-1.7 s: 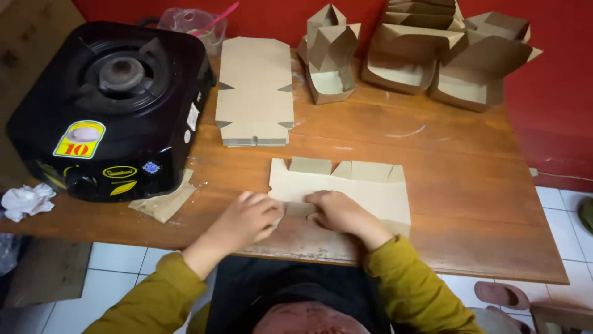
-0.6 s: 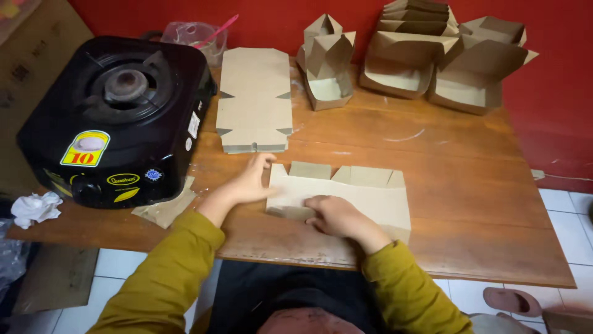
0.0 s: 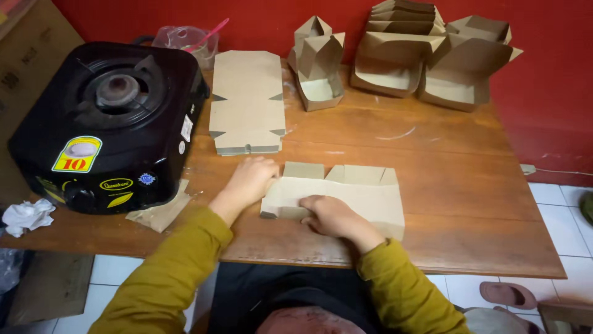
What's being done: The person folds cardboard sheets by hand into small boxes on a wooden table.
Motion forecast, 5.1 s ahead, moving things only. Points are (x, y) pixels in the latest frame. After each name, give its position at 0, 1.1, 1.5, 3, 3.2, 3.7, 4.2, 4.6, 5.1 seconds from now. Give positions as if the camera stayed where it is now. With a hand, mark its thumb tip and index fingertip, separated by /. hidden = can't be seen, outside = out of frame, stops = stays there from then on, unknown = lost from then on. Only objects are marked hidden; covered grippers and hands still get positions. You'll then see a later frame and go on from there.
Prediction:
brown cardboard box blank: (334, 199) (328, 199) (329, 196) (305, 168) (286, 161) (269, 173) (273, 171) stops
left hand: (275, 181)/(273, 181) (256, 182)/(271, 164) (260, 188)/(274, 169) (317, 174)/(307, 175) (287, 172)/(279, 166) (255, 169)/(274, 170) (252, 175)/(266, 172) (301, 223)/(294, 204) (315, 190)/(312, 185)
right hand: (306, 221)/(299, 207) (276, 200)/(276, 196) (282, 201)/(282, 197) (313, 147)/(304, 138) (345, 167)/(335, 153) (347, 206)/(336, 185) (343, 199)/(335, 199) (339, 191)/(331, 192) (338, 179)/(332, 188)

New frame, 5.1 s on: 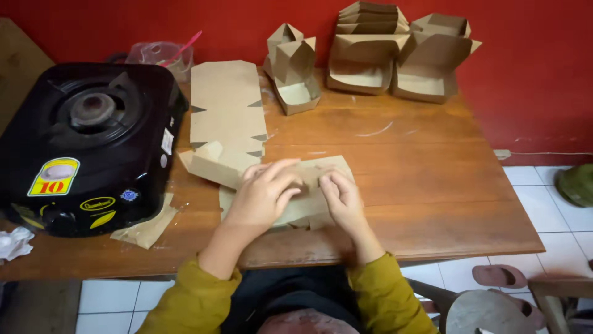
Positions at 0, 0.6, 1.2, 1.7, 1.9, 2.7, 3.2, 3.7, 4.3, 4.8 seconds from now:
brown cardboard box blank: (255, 171) (283, 120) (290, 143) (289, 158) (286, 161) (279, 162) (277, 163) (273, 163) (272, 158) (267, 162)
left hand: (301, 189)/(298, 184) (290, 150)/(280, 137) (289, 162)/(284, 158) (299, 182)/(296, 180) (299, 184)/(293, 174) (289, 186)/(281, 173) (286, 187)/(277, 173) (284, 183)/(279, 173) (280, 177)/(277, 167) (279, 179)/(274, 176)
right hand: (322, 175)/(317, 185) (278, 176)/(301, 134) (312, 166)/(317, 168) (307, 174)/(309, 172) (304, 177)/(307, 175) (303, 182)/(297, 182) (296, 183)/(288, 183) (293, 175)/(289, 177) (286, 173)/(283, 172) (283, 170)/(281, 174)

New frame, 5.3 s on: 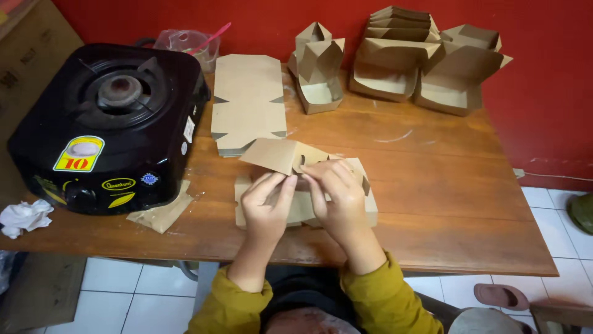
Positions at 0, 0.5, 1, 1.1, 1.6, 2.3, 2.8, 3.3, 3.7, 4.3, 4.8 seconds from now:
brown cardboard box blank: (289, 159) (297, 150) (304, 180) (312, 175) (341, 133) (299, 143) (289, 162) (289, 159) (288, 159) (285, 162) (284, 156)
left hand: (294, 177)/(292, 169) (277, 168)/(275, 156) (258, 181)/(260, 170) (244, 173)/(254, 158) (304, 174)/(302, 169) (318, 192)/(316, 190) (321, 190)/(320, 187) (317, 192)/(316, 189) (317, 196)/(315, 191) (314, 200)/(311, 191) (313, 202)/(310, 193)
right hand: (307, 172)/(303, 172) (286, 186)/(281, 174) (339, 170)/(328, 155) (348, 170)/(343, 152) (342, 159)/(342, 160) (322, 184)/(327, 179) (338, 187)/(333, 189) (331, 188)/(329, 191) (325, 192)/(326, 193) (321, 196)/(321, 197) (322, 193)/(322, 198)

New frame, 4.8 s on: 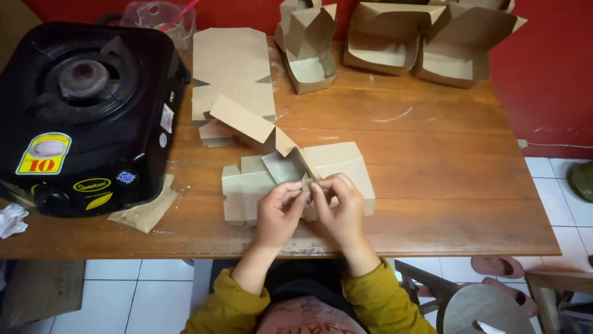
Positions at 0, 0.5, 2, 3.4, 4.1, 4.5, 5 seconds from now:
brown cardboard box blank: (272, 145) (266, 139) (273, 138) (270, 172) (268, 170) (263, 182) (263, 174)
left hand: (306, 193)/(302, 183) (302, 196)/(299, 187) (298, 193)/(297, 182) (281, 160)/(283, 157) (267, 173)/(268, 167) (245, 196)/(245, 189) (277, 179)/(278, 170)
right hand: (314, 184)/(315, 190) (306, 191)/(312, 194) (306, 194)/(306, 195) (323, 169)/(320, 165) (313, 172)/(312, 172) (311, 172)/(314, 176) (310, 177)/(308, 180)

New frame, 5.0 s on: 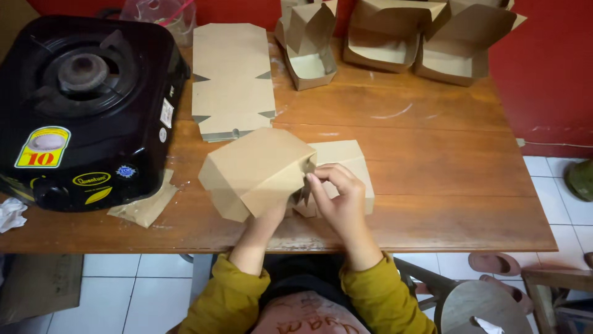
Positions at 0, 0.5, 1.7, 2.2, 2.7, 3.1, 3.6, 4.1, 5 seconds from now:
brown cardboard box blank: (263, 172) (266, 168) (273, 163) (307, 172) (304, 166) (299, 166) (299, 169) (296, 165) (289, 164)
left hand: (278, 177)/(278, 167) (287, 179)/(290, 169) (306, 204)/(323, 161) (297, 178)/(295, 180) (313, 166)/(312, 159) (312, 160)/(313, 155) (311, 157)/(312, 153) (312, 164)/(308, 155) (299, 168)/(296, 155)
right hand: (310, 174)/(309, 177) (302, 176)/(302, 177) (302, 191)/(311, 185) (328, 175)/(337, 173) (325, 150)/(330, 142) (325, 154)/(327, 158) (326, 158)/(325, 164) (323, 164)/(321, 162) (312, 162)/(309, 165)

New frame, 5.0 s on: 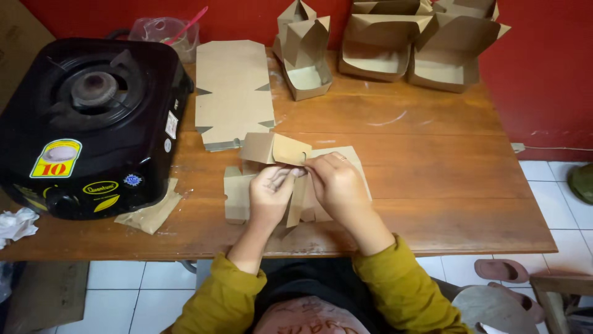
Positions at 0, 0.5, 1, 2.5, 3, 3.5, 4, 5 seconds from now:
brown cardboard box blank: (287, 167) (279, 163) (282, 163) (282, 171) (279, 173) (284, 173) (274, 169) (271, 175)
left hand: (298, 172)/(295, 159) (289, 168)/(287, 156) (293, 167)/(290, 155) (312, 215)/(314, 206) (310, 216)/(312, 211) (319, 204)/(320, 198) (305, 182)/(303, 180) (309, 187)/(308, 180)
right hand: (309, 164)/(306, 167) (303, 161)/(300, 161) (302, 161)/(300, 162) (296, 197)/(301, 169) (298, 194)/(308, 168) (318, 181)/(318, 170) (313, 184)/(318, 186) (314, 181)/(316, 183)

